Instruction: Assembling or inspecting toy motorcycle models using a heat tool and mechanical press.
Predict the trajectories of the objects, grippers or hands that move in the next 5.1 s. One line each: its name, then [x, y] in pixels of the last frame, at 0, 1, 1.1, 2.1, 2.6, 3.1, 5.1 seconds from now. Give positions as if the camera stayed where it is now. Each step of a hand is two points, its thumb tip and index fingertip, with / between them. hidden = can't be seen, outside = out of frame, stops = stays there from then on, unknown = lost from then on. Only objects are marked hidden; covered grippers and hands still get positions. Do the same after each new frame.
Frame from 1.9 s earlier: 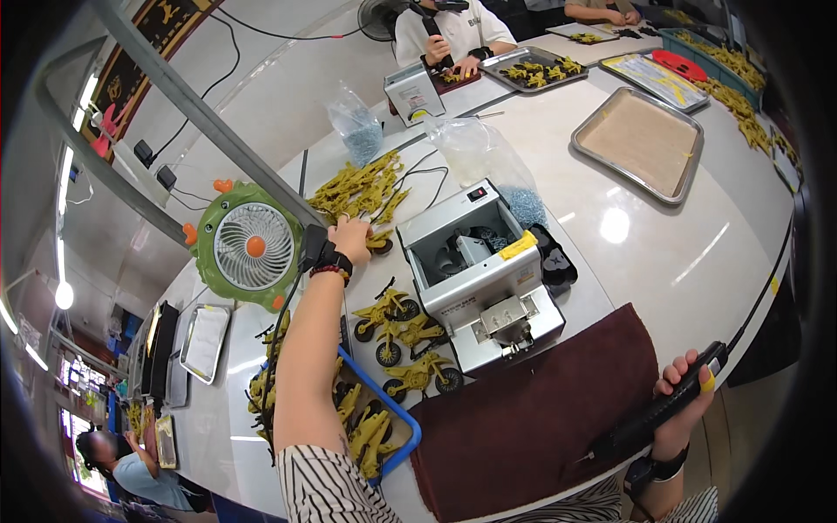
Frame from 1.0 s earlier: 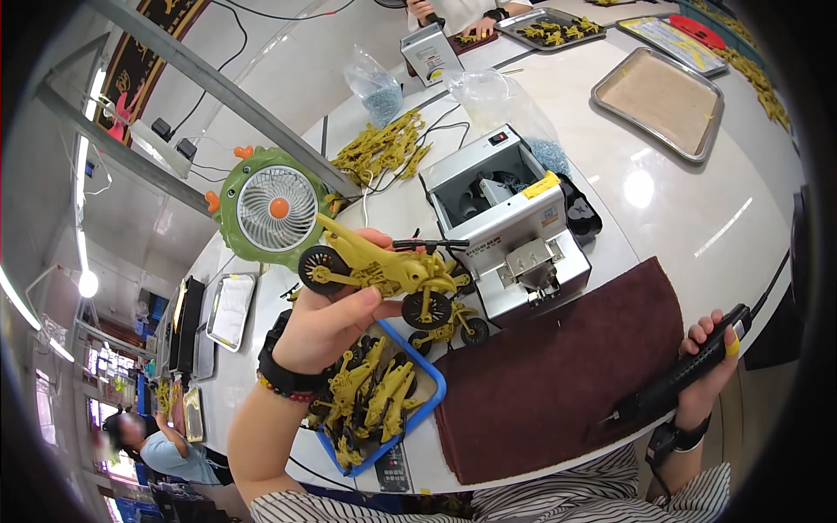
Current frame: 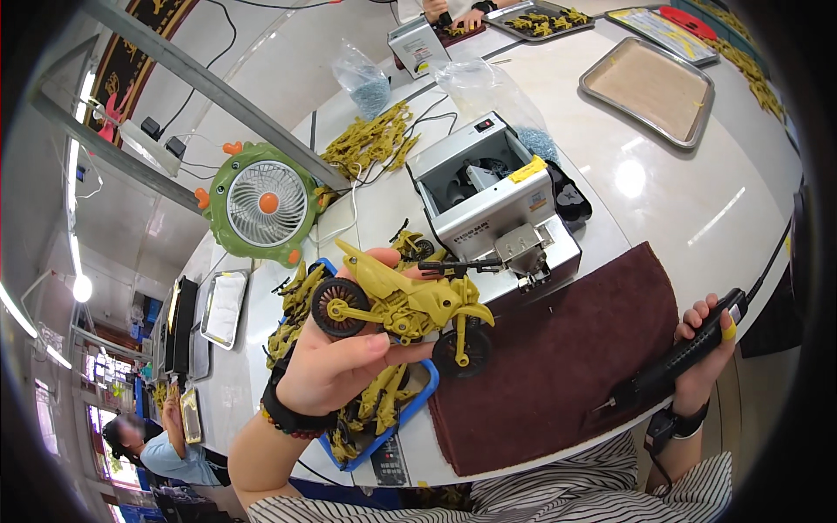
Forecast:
yellow toy motorcycle: [404, 306] [360, 301] [360, 301] [334, 331] [328, 324] [359, 293] [383, 372]
left hand: [386, 345]/[389, 253] [310, 330]/[333, 253] [310, 331]/[332, 253] [286, 332]/[317, 253] [284, 312]/[310, 246] [388, 368]/[287, 245] [419, 416]/[311, 329]

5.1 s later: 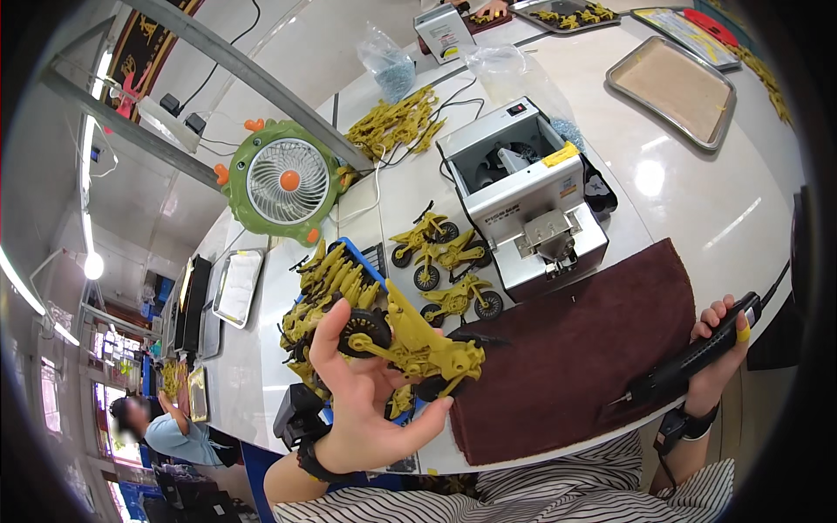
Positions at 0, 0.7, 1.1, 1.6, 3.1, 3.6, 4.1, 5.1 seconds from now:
yellow toy motorcycle: [412, 346] [415, 350] [352, 368] [342, 357] [372, 334] [358, 360] [355, 363] [382, 156]
left hand: [443, 394]/[344, 299] [444, 409]/[353, 293] [300, 394]/[366, 300] [268, 351]/[362, 315] [407, 406]/[328, 292] [438, 426]/[298, 339] [431, 410]/[309, 338] [389, 149]/[389, 143]

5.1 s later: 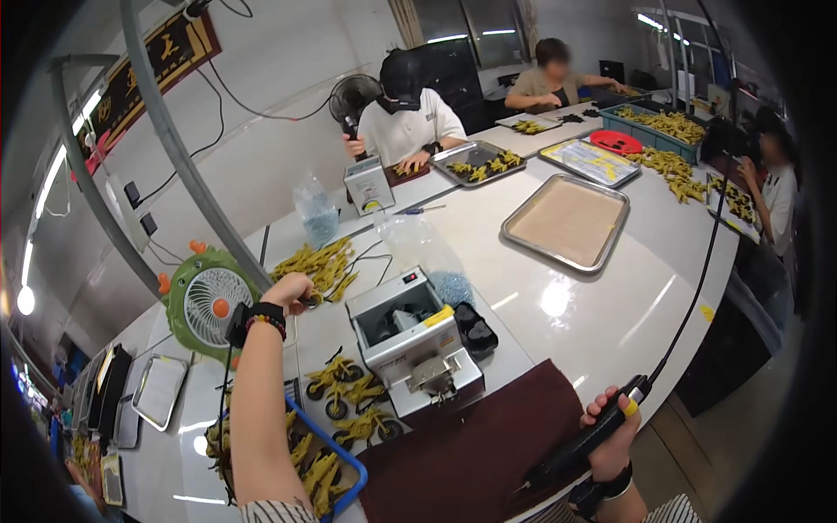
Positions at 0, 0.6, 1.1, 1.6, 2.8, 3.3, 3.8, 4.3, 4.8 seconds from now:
left hand: [310, 292]/[310, 286] [323, 320]/[310, 302] [323, 316]/[308, 309] [324, 312]/[314, 316] [318, 329]/[320, 307] [311, 330]/[320, 308] [315, 330]/[322, 307] [309, 324]/[318, 305] [314, 336]/[321, 320]

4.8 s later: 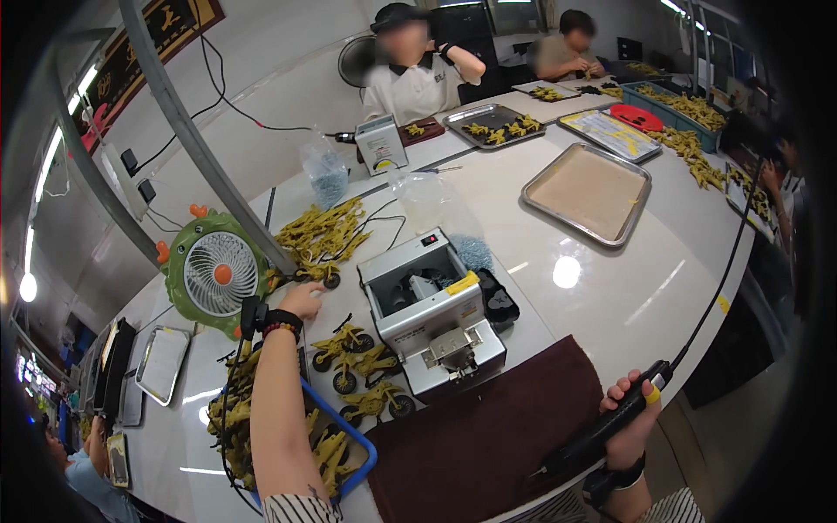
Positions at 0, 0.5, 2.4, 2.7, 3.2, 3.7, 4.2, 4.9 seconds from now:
black electric screwdriver: [609, 424] [610, 423] [610, 421] [585, 441] [544, 461] [546, 354] [489, 339] [491, 338]
yellow toy motorcycle: [314, 273] [314, 273] [446, 465] [444, 472] [448, 471] stops
left hand: [315, 307]/[322, 290] [318, 317]/[324, 292] [468, 488]/[441, 457] [447, 495]/[428, 472] [445, 494]/[433, 476] unknown
right hand: [649, 380]/[637, 378] [648, 380]/[636, 379] [657, 388]/[642, 370] [620, 439]/[604, 395] [537, 513]/[519, 486] [636, 322]/[608, 268] [469, 318]/[474, 286] [468, 319]/[475, 295]

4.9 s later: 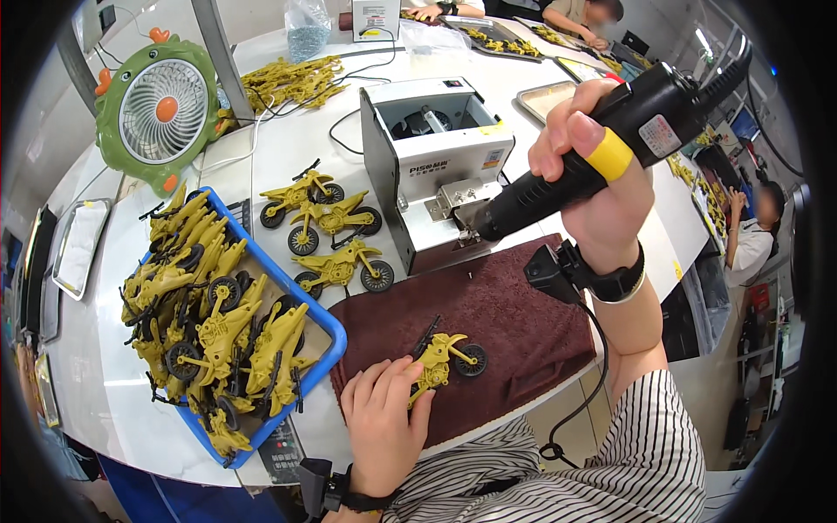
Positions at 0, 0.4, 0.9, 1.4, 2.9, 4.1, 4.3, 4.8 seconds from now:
black electric screwdriver: [591, 157] [584, 325] [566, 348] [570, 341] [655, 328] [644, 340] [642, 340] [654, 342]
yellow toy motorcycle: [434, 362] [432, 357] [437, 359] [441, 356] [424, 419] [435, 408] [432, 413] [436, 402]
left hand: [424, 397]/[416, 371] [420, 395]/[413, 370] [426, 397]/[420, 371] [430, 396]/[428, 368] [413, 427]/[391, 413] [414, 434]/[418, 439] [406, 437]/[410, 440] [426, 427]/[412, 400]
right hand: [581, 124]/[576, 110] [612, 360]/[618, 297] [578, 396]/[592, 338] [583, 398]/[599, 342] [687, 315]/[682, 297] [657, 354]/[663, 319] [650, 356]/[657, 321] [701, 338]/[698, 308]

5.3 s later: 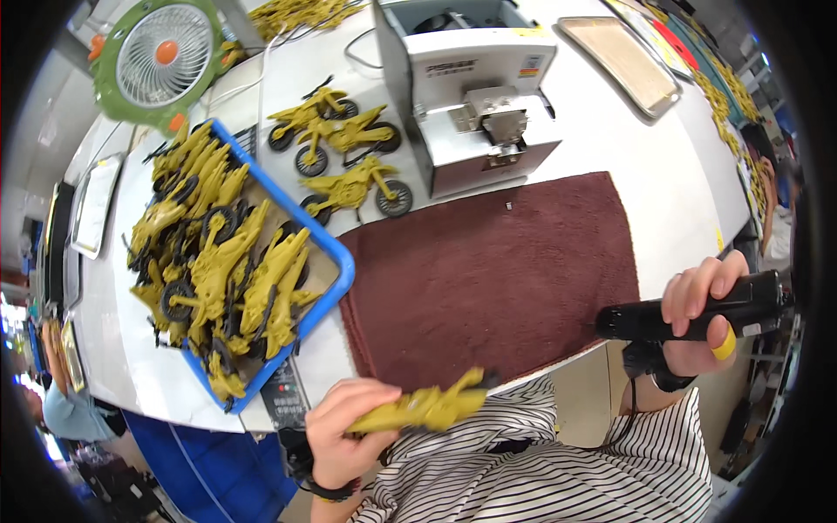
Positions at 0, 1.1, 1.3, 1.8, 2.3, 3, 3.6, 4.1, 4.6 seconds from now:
black electric screwdriver: [693, 311] [690, 318] [694, 316] [697, 310] [712, 298] [717, 341] [712, 337] [702, 343] [687, 331]
yellow toy motorcycle: [353, 190] [365, 175] [368, 171] [501, 332] [475, 313] stops
yellow toy motorcycle: [309, 112] [309, 112] [309, 112] [309, 112] [309, 112] [320, 114] [412, 213] [466, 228] [466, 228]
yellow toy motorcycle: [347, 136] [347, 136] [347, 136] [347, 136] [347, 136] [352, 136] [445, 253] [501, 281] [483, 360]
left hand: [401, 427]/[388, 398] [357, 195]/[346, 152] [365, 189]/[350, 142] [484, 354]/[479, 300] [460, 354]/[443, 309] [347, 154]/[335, 111] [440, 282]/[418, 210] [503, 307]/[501, 254] [502, 409]/[430, 333]
right hand: [721, 331]/[723, 285] [719, 332]/[716, 292] [722, 330]/[716, 294] [727, 323]/[720, 288] [768, 310]/[767, 272] [749, 348]/[747, 323] [741, 340]/[738, 319] [735, 350]/[731, 328] [729, 329]/[724, 306]

